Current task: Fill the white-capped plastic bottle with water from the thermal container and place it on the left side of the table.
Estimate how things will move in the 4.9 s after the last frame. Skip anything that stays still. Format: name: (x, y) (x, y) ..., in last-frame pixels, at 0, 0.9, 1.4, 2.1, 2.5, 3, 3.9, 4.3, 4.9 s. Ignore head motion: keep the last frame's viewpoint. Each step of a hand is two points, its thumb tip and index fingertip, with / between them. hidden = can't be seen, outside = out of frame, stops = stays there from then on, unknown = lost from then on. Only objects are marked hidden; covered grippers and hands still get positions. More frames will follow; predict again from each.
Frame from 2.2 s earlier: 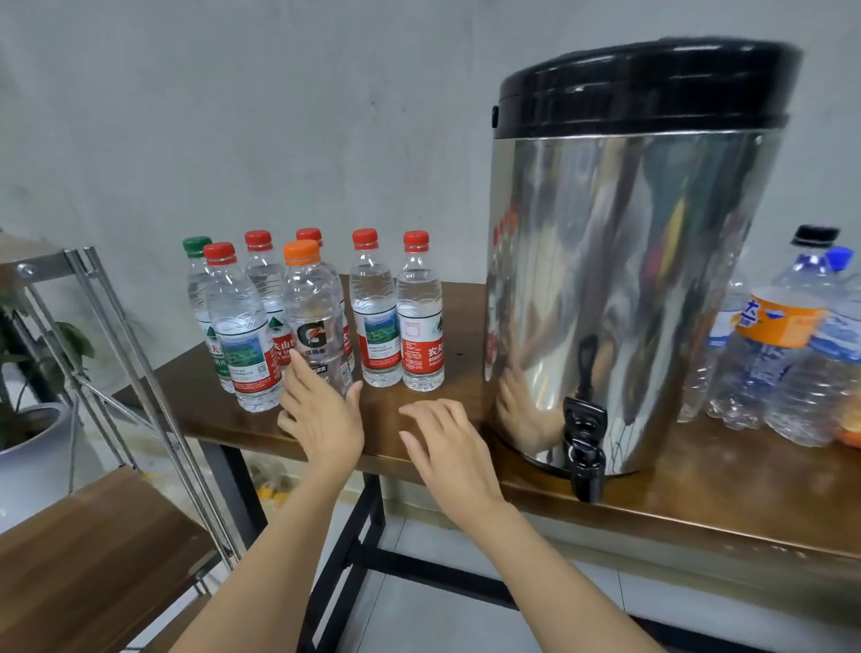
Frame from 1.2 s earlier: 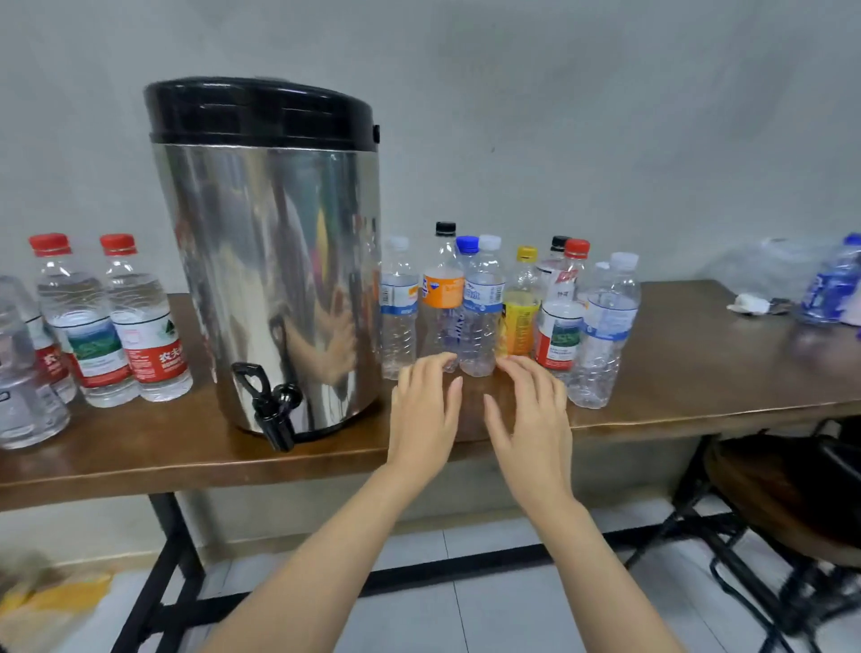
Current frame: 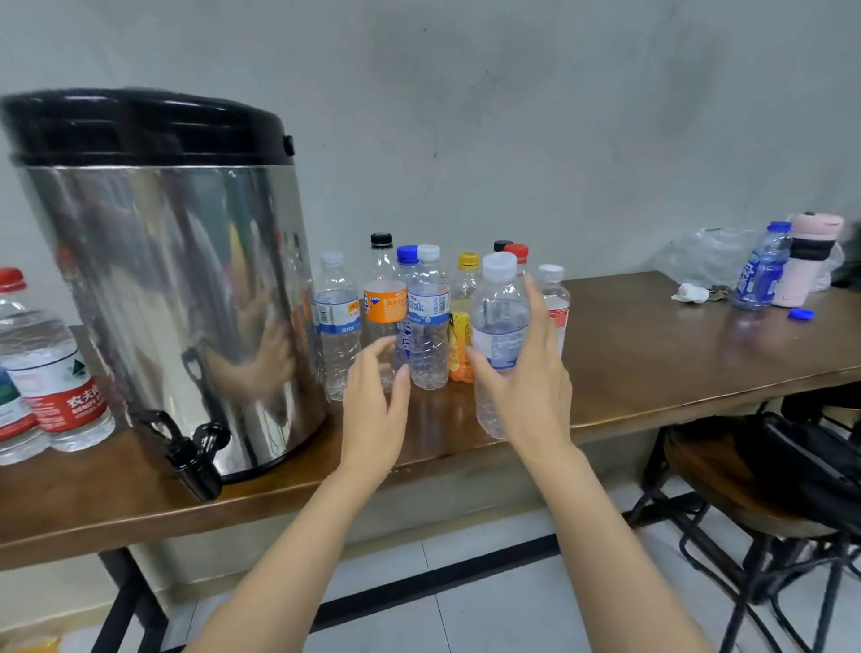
clear bottle with pale blue label: (500, 350) (278, 508) (221, 532) (273, 557) (246, 577) (225, 580) (216, 578) (224, 567) (223, 576)
white bottle cap: (499, 267) (207, 439) (108, 475) (73, 492) outside stops
black tap lever: (160, 427) (160, 427) (160, 427) (160, 427) (160, 427) (160, 425) (132, 480) (140, 468) (146, 461)
left hand: (402, 367)/(398, 339) (240, 420)/(274, 380) (180, 443)/(197, 405) (110, 480)/(105, 460) (76, 410)/(79, 390) (161, 427)/(171, 394) (149, 477)/(145, 467) (129, 472)/(153, 461) (132, 477)/(152, 460)
right hand: (468, 346)/(530, 277) (240, 531)/(287, 418) (189, 563)/(225, 443) (241, 571)/(287, 484) (219, 600)/(253, 504) (184, 596)/(236, 497) (174, 583)/(231, 495) (185, 566)/(237, 490) (183, 574)/(234, 494)

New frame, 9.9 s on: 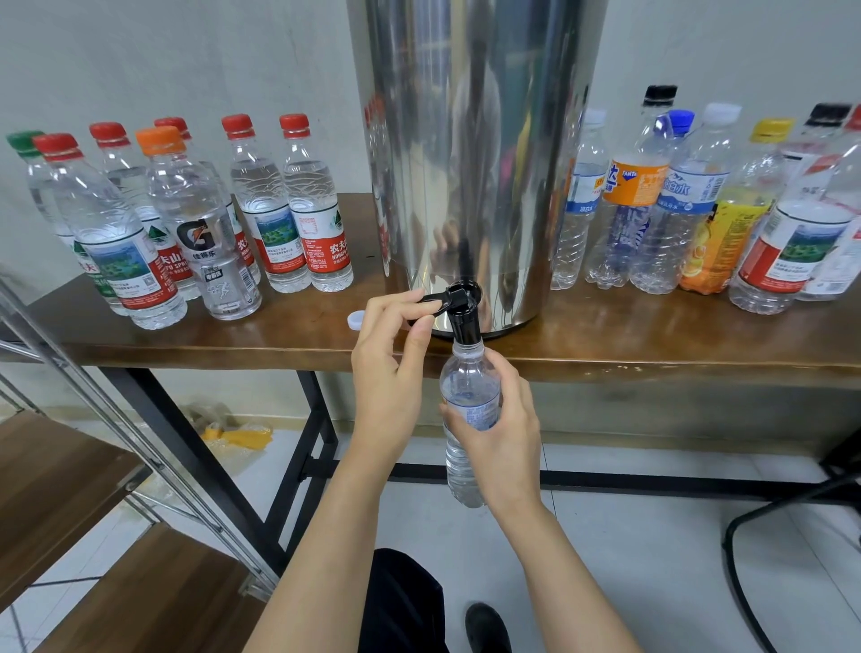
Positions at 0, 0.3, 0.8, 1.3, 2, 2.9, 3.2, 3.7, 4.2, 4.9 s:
black tap lever: (433, 302) (433, 301) (433, 301) (433, 301) (434, 300) (433, 300) (435, 302) (449, 297) (452, 268) (452, 268)
left hand: (423, 314)/(441, 305) (423, 314)/(439, 305) (423, 316)/(439, 305) (424, 316)/(439, 305) (424, 315)/(439, 303) (424, 315)/(441, 303) (420, 316)/(437, 295) (416, 300)/(437, 283) (426, 249)/(444, 216) (363, 327)/(366, 311)

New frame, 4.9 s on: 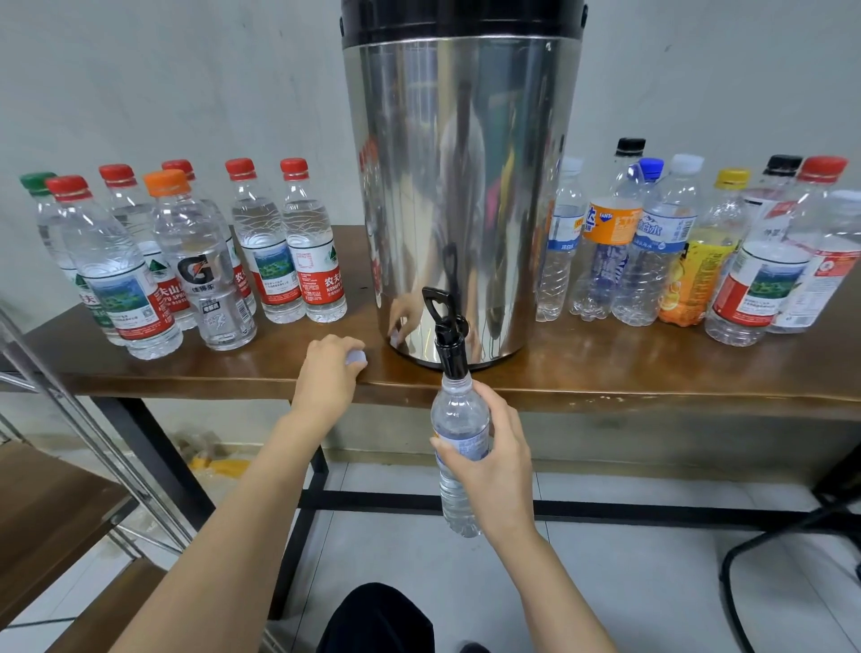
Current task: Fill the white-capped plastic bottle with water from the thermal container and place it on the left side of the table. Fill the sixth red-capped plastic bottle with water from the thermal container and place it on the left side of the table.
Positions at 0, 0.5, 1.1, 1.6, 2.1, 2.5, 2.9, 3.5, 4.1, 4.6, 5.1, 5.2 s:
clear bottle with pale blue label: (461, 447) (441, 478) (404, 472) (395, 465) (393, 462) (375, 447) (288, 283) (276, 275) (253, 262) (260, 267) stops
white bottle cap: (355, 358) (413, 393) (394, 385) (385, 376) (381, 378) (359, 359) (269, 181) (253, 191) (232, 184) stops
left hand: (355, 357)/(359, 342) (427, 398)/(418, 378) (398, 378)/(410, 358) (373, 363)/(400, 346) (384, 366)/(401, 349) (356, 338)/(365, 310) (198, 310)/(182, 294) (220, 317)/(183, 298) (220, 318)/(191, 298) (310, 350)/(313, 326) (590, 331)/(600, 306) (619, 331)/(620, 308)
right hand: (434, 442)/(468, 385) (413, 474)/(441, 410) (372, 466)/(402, 386) (362, 463)/(394, 377) (359, 460)/(392, 376) (345, 441)/(373, 360) (251, 267)/(295, 195) (262, 332)/(309, 253) (249, 316)/(282, 247) (349, 375)/(346, 356) (641, 359)/(637, 333) (675, 355)/(678, 321)

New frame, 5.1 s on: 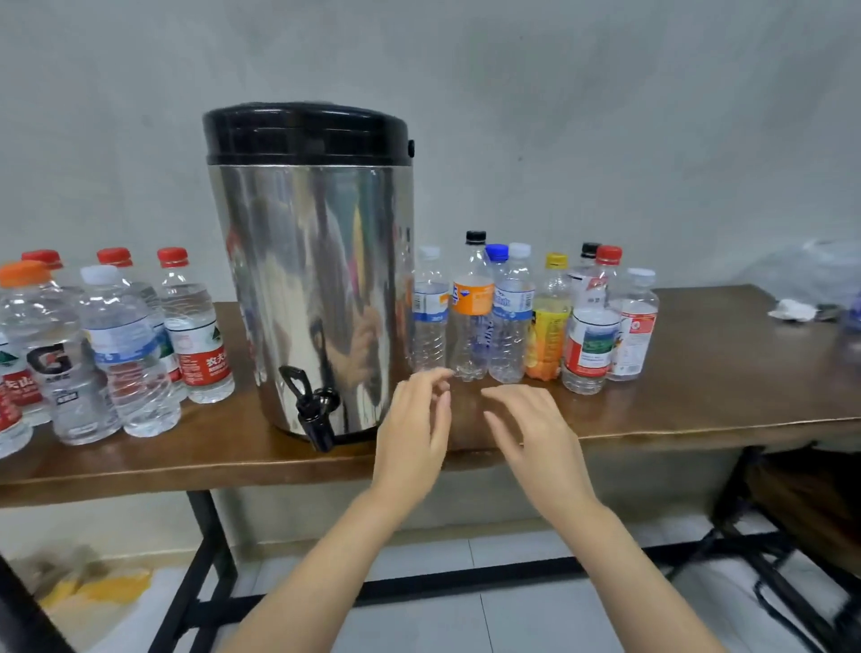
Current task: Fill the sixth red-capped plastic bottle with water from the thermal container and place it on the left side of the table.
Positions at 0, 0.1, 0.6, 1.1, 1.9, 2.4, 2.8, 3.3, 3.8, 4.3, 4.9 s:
clear bottle with red and white label: (595, 327) (595, 327) (595, 327) (592, 327) (543, 366) (444, 445) (404, 461) (378, 472) (385, 496) (378, 524) (351, 528)
red bottle cap: (609, 253) (609, 253) (609, 253) (612, 255) (548, 278) (445, 344) (390, 362) (257, 336) (236, 426) hidden hidden
left hand: (443, 394)/(451, 371) (477, 391)/(478, 370) (499, 389)/(493, 373) (501, 391)/(495, 378) (481, 325)/(487, 307) (439, 346)/(451, 300) (387, 364)/(404, 332) (273, 336)/(261, 315) (250, 427)/(240, 412) (291, 373)/(294, 343) (315, 389)/(312, 364)
right hand: (489, 415)/(485, 393) (519, 409)/(519, 379) (585, 330)/(633, 289) (583, 314)/(642, 283) (521, 346)/(568, 292) (416, 433)/(452, 363) (362, 458)/(402, 382) (332, 469)/(372, 396) (341, 480)/(381, 419) (336, 510)/(376, 449) (307, 517)/(349, 454)

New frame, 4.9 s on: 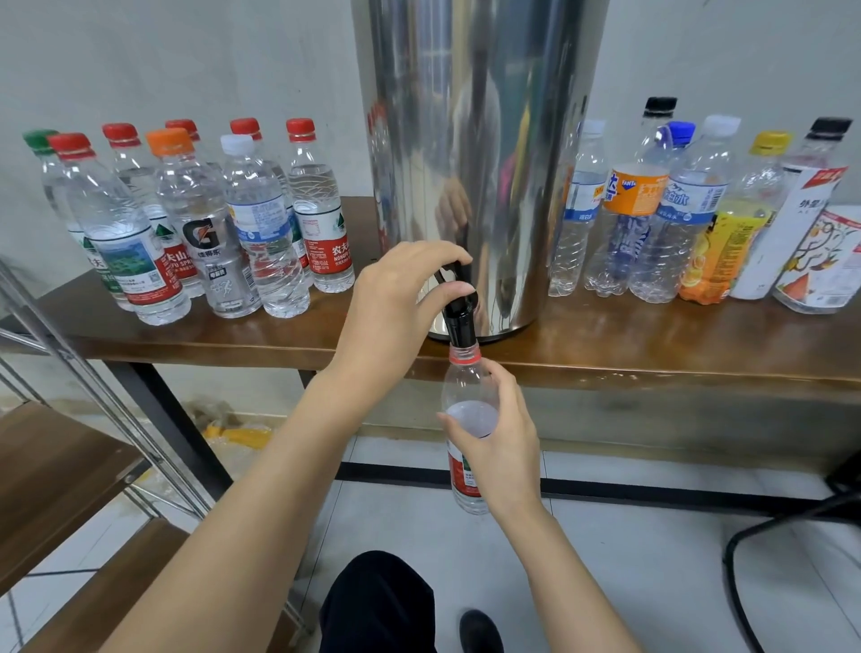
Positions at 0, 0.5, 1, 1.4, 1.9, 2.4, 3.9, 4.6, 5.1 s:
clear bottle with red and white label: (471, 428) (467, 418) (464, 410) (461, 423) stops
black tap lever: (453, 273) (449, 308) (430, 303) stops
left hand: (462, 283)/(459, 255) (449, 331)/(442, 323) (419, 311)/(424, 313) (414, 313)/(424, 314) stops

